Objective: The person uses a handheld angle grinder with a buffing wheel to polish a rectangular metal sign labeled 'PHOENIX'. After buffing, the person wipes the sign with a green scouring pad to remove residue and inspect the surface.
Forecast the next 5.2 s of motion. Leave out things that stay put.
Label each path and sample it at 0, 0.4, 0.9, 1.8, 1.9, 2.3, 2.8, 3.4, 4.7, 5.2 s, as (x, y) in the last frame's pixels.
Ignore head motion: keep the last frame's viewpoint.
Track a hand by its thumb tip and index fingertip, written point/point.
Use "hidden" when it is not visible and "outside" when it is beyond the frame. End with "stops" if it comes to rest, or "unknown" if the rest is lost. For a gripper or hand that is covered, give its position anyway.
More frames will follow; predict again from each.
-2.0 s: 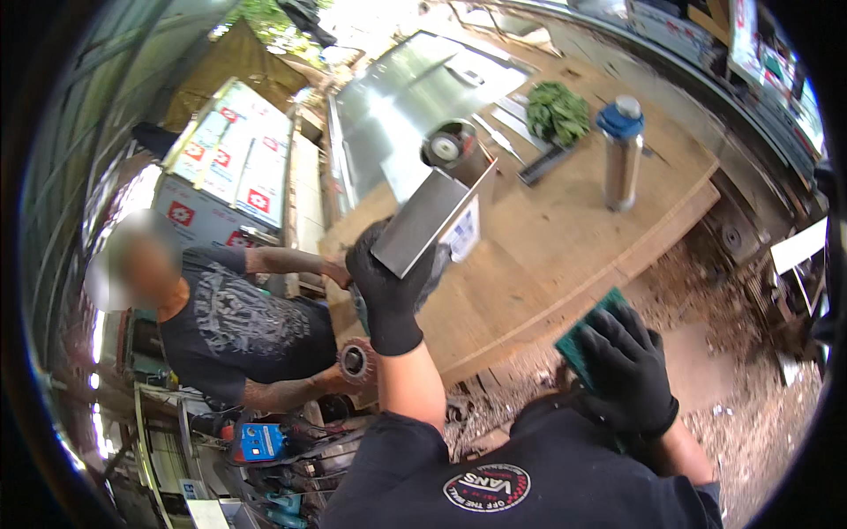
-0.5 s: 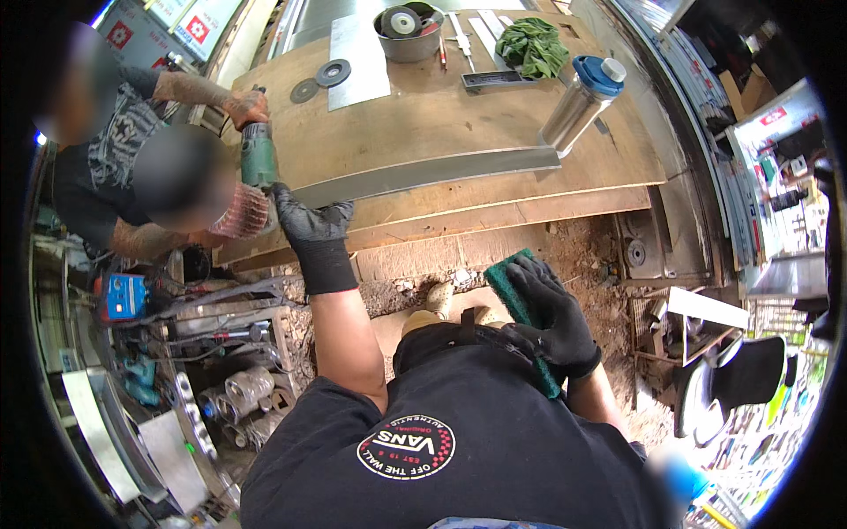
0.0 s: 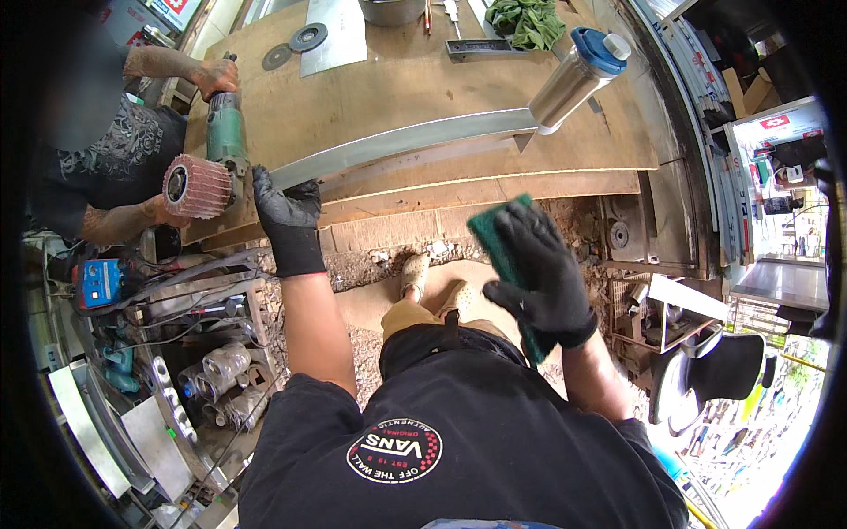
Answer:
rectangular metal PHOENIX sign: (404, 139) (393, 149) (425, 140) (383, 187) (381, 179) (386, 177) (381, 177) (379, 175) (433, 145) (441, 164)
green scouring pad: (500, 258) (471, 157) (472, 146) (523, 166) (516, 156) (520, 186) (511, 169) (512, 169) (511, 281) (490, 154)
left hand: (252, 169)/(269, 161) (268, 167)/(282, 170) (414, 169)/(424, 123) (459, 171)/(464, 151) (458, 169)/(463, 149) (459, 161)/(463, 144) (456, 160)/(461, 145) (454, 159)/(464, 140) (412, 157)/(416, 135) (414, 176)/(418, 154)
right hand: (487, 291)/(502, 217) (449, 182)/(463, 124) (444, 182)/(459, 125) (497, 183)/(502, 127) (497, 180)/(503, 124) (500, 198)/(502, 136) (494, 185)/(502, 129) (493, 185)/(497, 125) (494, 296)/(504, 245) (469, 180)/(482, 126)

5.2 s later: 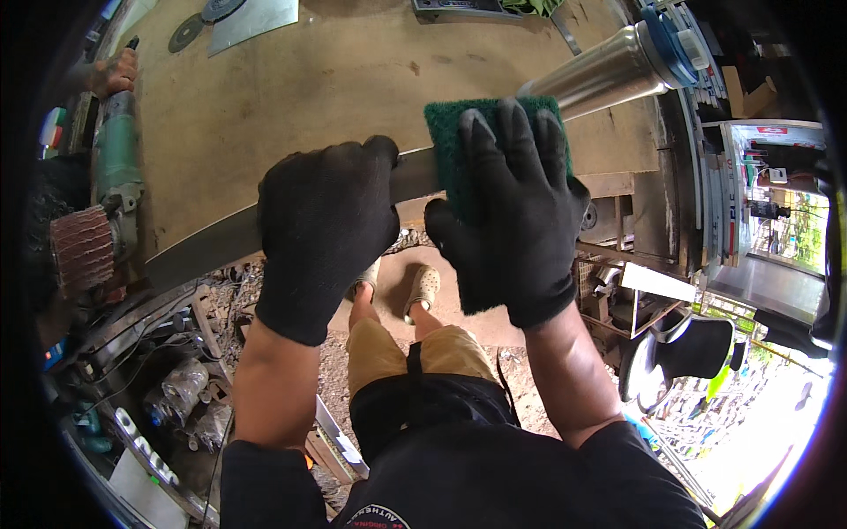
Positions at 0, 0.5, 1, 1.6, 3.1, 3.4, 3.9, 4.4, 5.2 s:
rectangular metal PHOENIX sign: (404, 177) (405, 177) (404, 161) (408, 157) (367, 136) (357, 134) (356, 190) (349, 200) (362, 176)
green scouring pad: (483, 172) (490, 221) (481, 205) (477, 205) (460, 317) (457, 325) (451, 240) (436, 227) (436, 222)
left hand: (363, 198)/(369, 165) (364, 197)/(370, 166) (365, 186)/(368, 151) (373, 174)/(373, 154) (342, 152)/(340, 132) (324, 163)/(323, 128) (296, 212)/(305, 179) (306, 216)/(313, 188) (315, 193)/(319, 166)
right hand: (449, 208)/(473, 126) (454, 227)/(472, 146) (449, 228)/(464, 147) (446, 222)/(465, 142) (434, 337)/(432, 288) (428, 342)/(429, 291) (406, 299)/(428, 212) (398, 250)/(410, 160) (409, 238)/(426, 137)

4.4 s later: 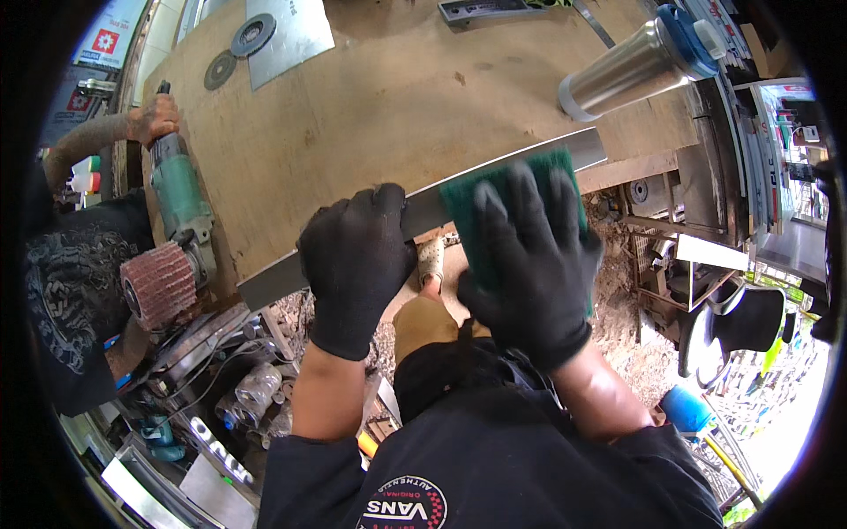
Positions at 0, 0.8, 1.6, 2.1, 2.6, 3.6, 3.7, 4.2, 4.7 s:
rectangular metal PHOENIX sign: (421, 212) (431, 190) (432, 177) (418, 170) (410, 160) (391, 190) (392, 179) (394, 183) (405, 160)
green scouring pad: (503, 231) (502, 226) (489, 187) (531, 314) (476, 251) (449, 211) (445, 183) (454, 198) (474, 278)
left hand: (383, 230)/(387, 205) (389, 208)/(390, 185) (389, 192)/(389, 186) (385, 184)/(387, 167) (375, 181)/(376, 156) (359, 200)/(359, 182) (359, 199)/(361, 179) (357, 195)/(361, 173) (352, 185)/(351, 167)
right hand: (471, 253)/(474, 177) (479, 240)/(484, 154) (472, 215)/(475, 127) (509, 324)/(521, 266) (442, 281)/(460, 200) (420, 233)/(415, 153) (421, 226)/(417, 145) (424, 217)/(416, 143) (450, 315)/(466, 246)

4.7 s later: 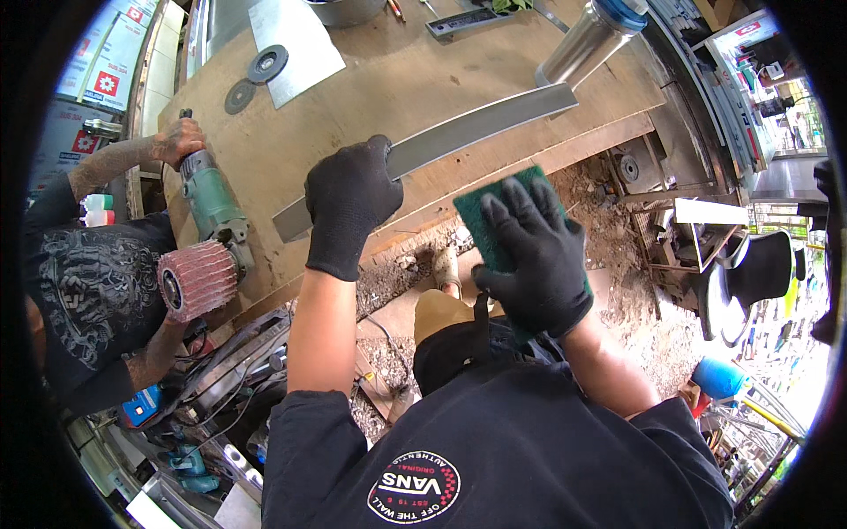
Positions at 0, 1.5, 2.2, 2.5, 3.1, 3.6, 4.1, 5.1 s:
rectangular metal PHOENIX sign: (426, 147) (385, 158) (408, 128) (415, 137) (383, 177) (379, 169) (423, 149) (403, 174)
green scouring pad: (500, 231) (440, 179) (520, 242) (516, 267) (414, 192) (411, 189) (405, 189) (391, 158)
left hand: (383, 172)/(380, 158) (341, 188)/(341, 173) (324, 197)/(310, 183) (311, 205)/(294, 191) (333, 201)/(309, 191) (356, 217)/(355, 183) (417, 197)/(406, 172) (421, 201)/(419, 170)
right hand: (484, 271)/(489, 203) (421, 198)/(409, 117) (503, 264)/(502, 196) (507, 297)/(506, 225) (414, 223)/(393, 156) (413, 220)/(395, 144) (408, 227)/(391, 150) (397, 207)/(382, 131)

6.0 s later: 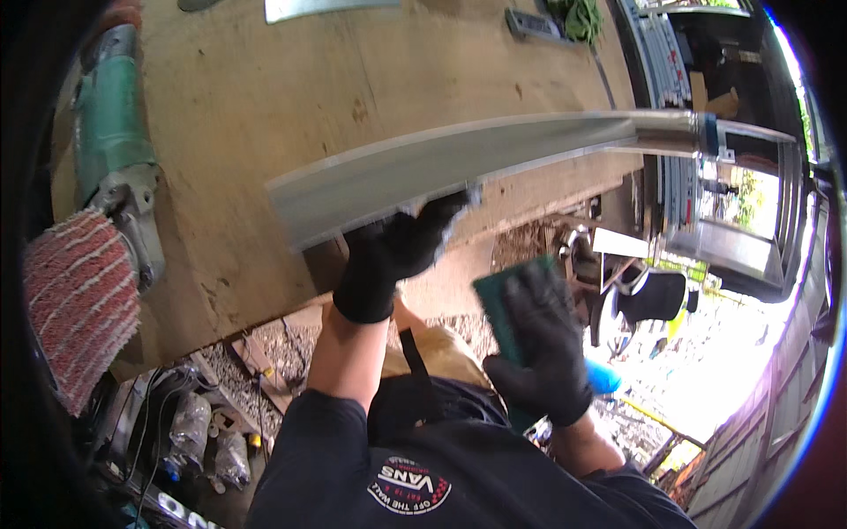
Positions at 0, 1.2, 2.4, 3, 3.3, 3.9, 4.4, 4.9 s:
rectangular metal PHOENIX sign: (463, 156) (461, 163) (467, 166) (544, 156) (543, 150) (476, 169) hidden hidden
green scouring pad: (510, 331) (456, 255) (469, 307) (396, 240) (389, 229) (434, 306) (348, 261) (380, 268)
left hand: (421, 169)/(447, 131) (461, 212)/(457, 165) (471, 211)/(472, 182) (423, 199)/(453, 173) (399, 190)/(439, 171) (400, 171)/(447, 157) unknown
right hand: (495, 364)/(507, 290) (445, 296)/(455, 170) (452, 395)/(476, 268) (389, 298)/(401, 169) (385, 288)/(394, 159) (435, 377)/(437, 275) (343, 327)/(338, 202) (373, 321)/(360, 208)

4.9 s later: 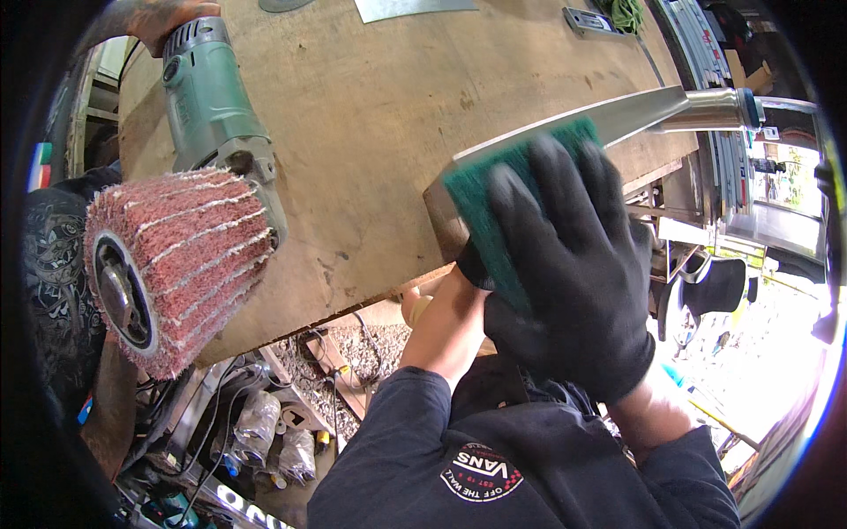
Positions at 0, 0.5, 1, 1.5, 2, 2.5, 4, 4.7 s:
rectangular metal PHOENIX sign: hidden hidden hidden hidden (557, 141) (578, 163) (504, 180) (476, 182)
green scouring pad: (510, 225) (484, 166) (570, 318) (618, 327) (644, 275) (632, 233) (616, 106) (616, 106)
right hand: (504, 273)/(501, 166) (485, 252)/(485, 124) (566, 383)/(579, 296) (604, 357)/(623, 296) (631, 297)/(638, 244) (626, 252)/(629, 207) (601, 171)/(586, 119) (573, 166)/(561, 119)

